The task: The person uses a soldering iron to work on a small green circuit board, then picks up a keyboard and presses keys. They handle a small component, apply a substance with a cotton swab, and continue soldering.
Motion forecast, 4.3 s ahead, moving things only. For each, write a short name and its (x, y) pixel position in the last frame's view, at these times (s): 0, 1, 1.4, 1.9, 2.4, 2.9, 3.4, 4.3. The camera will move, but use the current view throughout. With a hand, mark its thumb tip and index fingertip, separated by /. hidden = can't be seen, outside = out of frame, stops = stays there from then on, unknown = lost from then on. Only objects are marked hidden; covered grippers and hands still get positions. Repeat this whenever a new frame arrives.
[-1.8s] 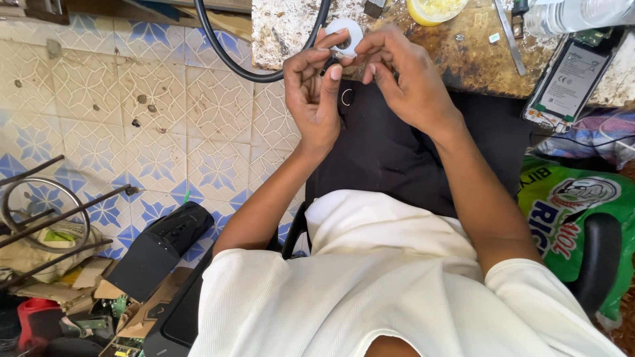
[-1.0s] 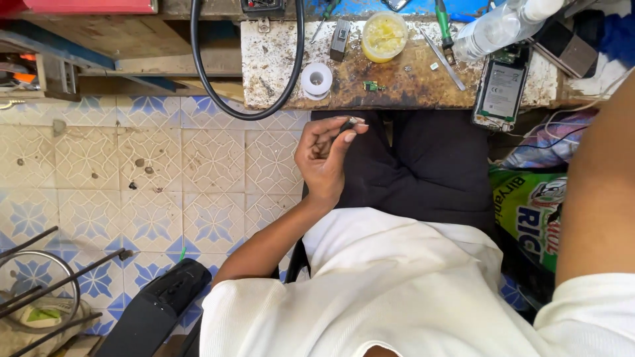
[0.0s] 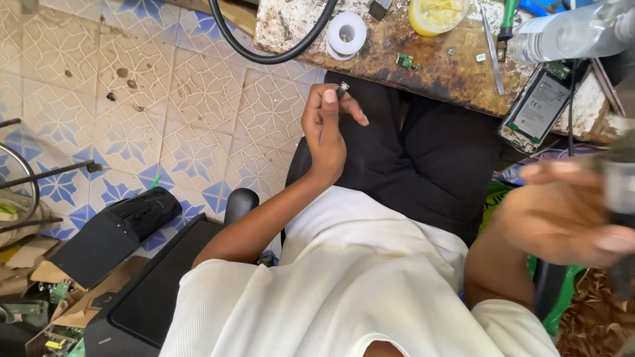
small black USB plug: (341, 90) (347, 77) (346, 78) (348, 77) (348, 77) (348, 75) (348, 70) (354, 62)
soldering iron with black handle: (619, 183) (431, 142) (417, 141) (411, 139) (409, 137) (416, 136) (442, 128) (519, 152)
left hand: (330, 91)/(346, 98) (334, 74)/(339, 88) (334, 75)/(341, 87) (335, 75)/(341, 86) (335, 74)/(342, 84) (334, 74)/(342, 83) (339, 71)/(337, 76) (351, 71)/(345, 60)
right hand: (609, 245)/(603, 186) (437, 152)/(453, 146) (417, 160)/(425, 154) (411, 156)/(420, 150) (410, 155)/(417, 149) (417, 154)/(425, 148) (441, 148)/(445, 142) (526, 175)/(537, 158)

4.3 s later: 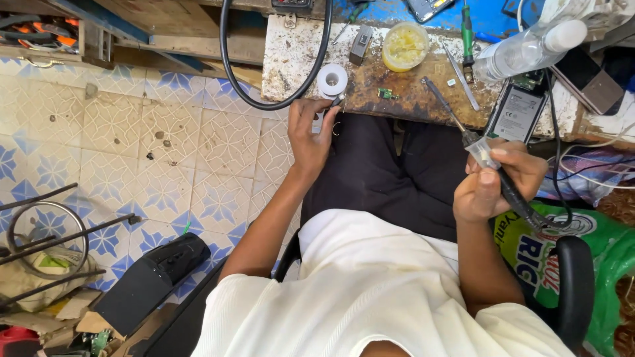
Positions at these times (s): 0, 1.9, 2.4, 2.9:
small black USB plug: (337, 100) (440, 109) (440, 109) hidden
soldering iron with black handle: (481, 153) (373, 80) (386, 73) outside
left hand: (336, 107)/(330, 100) (378, 109)/(398, 83) (387, 97)/(410, 73) (491, 19)/(509, 9)

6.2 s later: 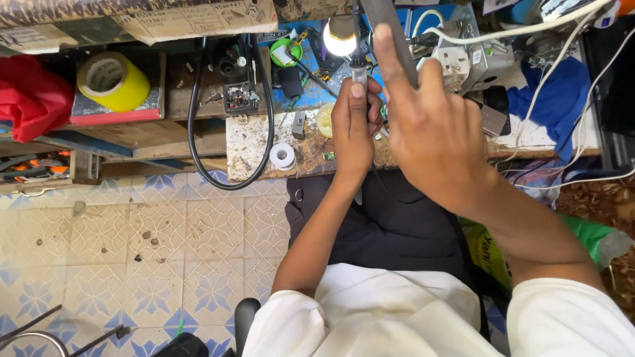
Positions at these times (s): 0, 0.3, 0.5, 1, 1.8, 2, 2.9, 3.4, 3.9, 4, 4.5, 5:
flat metal file: (389, 30) (439, 23) (395, 47) (407, 46) (430, 45) (412, 42) (383, 31) (396, 21) (404, 14) (404, 15) (412, 6) (408, 48)
left hand: (357, 87)/(380, 93) (354, 85)/(378, 89) (356, 84)/(379, 89) (356, 84)/(380, 93) (360, 74)/(389, 84) (360, 70)/(388, 86) (361, 77)/(371, 103) (357, 72)/(364, 101) (358, 79)/(364, 103) (357, 79)/(362, 104) (355, 75)/(372, 95) (358, 73)/(359, 74)
right hand: (393, 87)/(382, 30) (409, 47)/outside (408, 117)/(401, 64) (420, 26)/outside (438, 130)/(445, 74) (427, 130)/(431, 76) (392, 115)/(395, 61) (398, 116)/(404, 62) (397, 47)/outside (406, 95)/(409, 32) (403, 18)/outside (416, 132)/(424, 85)

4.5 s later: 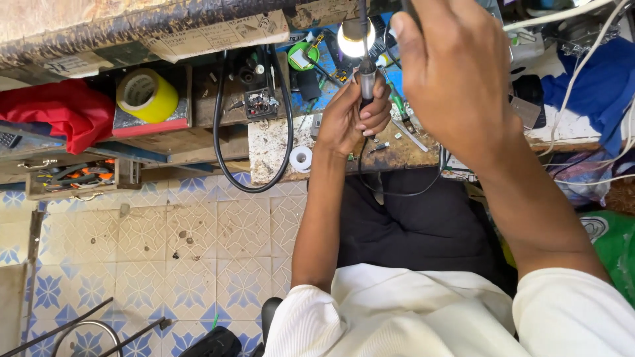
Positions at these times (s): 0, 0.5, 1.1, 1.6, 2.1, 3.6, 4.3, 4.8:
soldering iron with black handle: (367, 83) (364, 70) (361, 70) (353, 85) (367, 113) (334, 143) (405, 166) (400, 207)
flat metal file: (409, 8) (409, 48) (397, 33) (418, 23) (395, 51) hidden hidden hidden
left hand: (360, 78)/(377, 96) (363, 75)/(364, 76) (360, 75)/(356, 73) (344, 83)/(372, 91) (362, 104)/(384, 125) (323, 143)/(352, 138) (414, 173)/(433, 162) (404, 220)/(406, 198)
right hand: (401, 20)/outside (421, 132)/(426, 85) (415, 113)/(415, 56) (421, 92)/(428, 29) (429, 148)/(428, 98) unknown

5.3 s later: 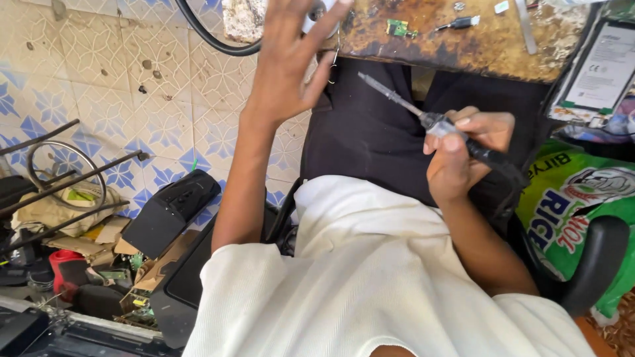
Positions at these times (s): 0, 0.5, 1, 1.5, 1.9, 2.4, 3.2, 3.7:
soldering iron with black handle: (443, 130) (451, 98) (436, 104) (435, 103) (432, 102) (431, 101) (430, 103) (434, 97)
white solder wire spool: (319, 16) (318, 32) stops
left hand: (326, 43)/(338, 5) (346, 33)/(350, 21) (330, 38)/(348, 36) (333, 33)/(344, 31) stops
right hand: (453, 134)/(467, 129) (458, 103)/(472, 100) (438, 111)/(453, 107) (435, 112)/(451, 108) (432, 112)/(447, 108) (431, 112)/(446, 108) (430, 112)/(445, 108) (436, 106)/(449, 101)

